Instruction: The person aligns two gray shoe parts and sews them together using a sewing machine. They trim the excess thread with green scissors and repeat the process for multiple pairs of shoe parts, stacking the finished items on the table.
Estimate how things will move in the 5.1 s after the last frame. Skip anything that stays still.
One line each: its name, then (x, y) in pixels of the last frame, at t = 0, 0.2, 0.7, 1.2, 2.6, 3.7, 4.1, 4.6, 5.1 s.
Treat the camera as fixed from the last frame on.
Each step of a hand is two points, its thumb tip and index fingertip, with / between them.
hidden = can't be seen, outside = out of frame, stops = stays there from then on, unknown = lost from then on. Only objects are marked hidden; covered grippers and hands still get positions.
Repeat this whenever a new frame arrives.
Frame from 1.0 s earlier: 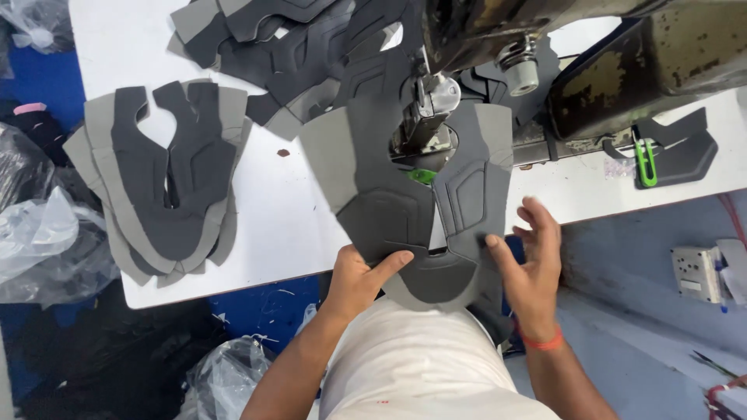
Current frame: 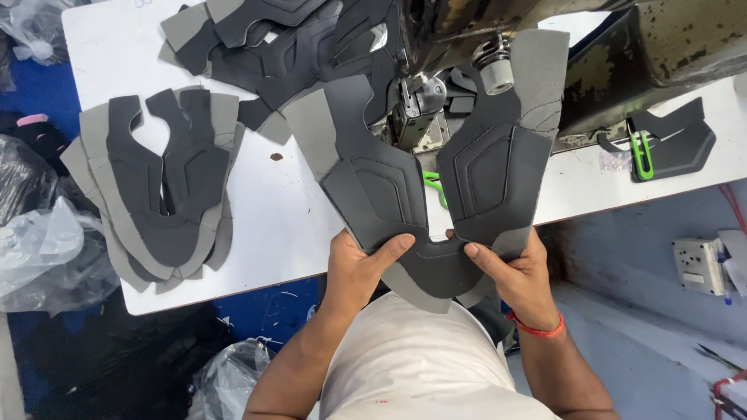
left hand: (409, 238)/(407, 225) (410, 237)/(407, 225) (410, 237)/(407, 223) (411, 234)/(408, 221) (424, 252)/(420, 232) (427, 243)/(417, 217) (427, 243)/(419, 216) (407, 221)/(407, 207) (395, 214)/(398, 202)
right hand: (470, 247)/(472, 217) (469, 247)/(471, 219) (467, 245)/(470, 219) (467, 243)/(471, 219) (444, 245)/(444, 212) (456, 261)/(467, 220) (456, 260)/(466, 220) (455, 264)/(466, 222) (449, 264)/(468, 203)

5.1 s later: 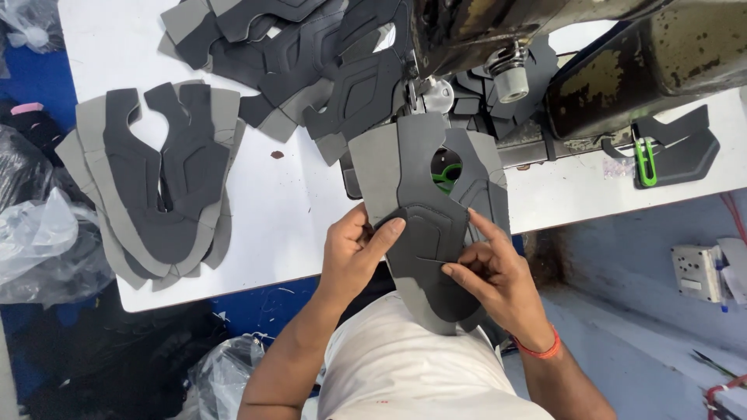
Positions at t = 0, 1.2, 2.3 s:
black and gray shoe upper: (435, 219) (435, 189) (422, 146)
left hand: (398, 222)/(401, 210) (407, 167)/(407, 171) (401, 134)/(372, 98)
right hand: (450, 271)/(470, 211) (465, 236)/(480, 175) (446, 185)/(462, 132)

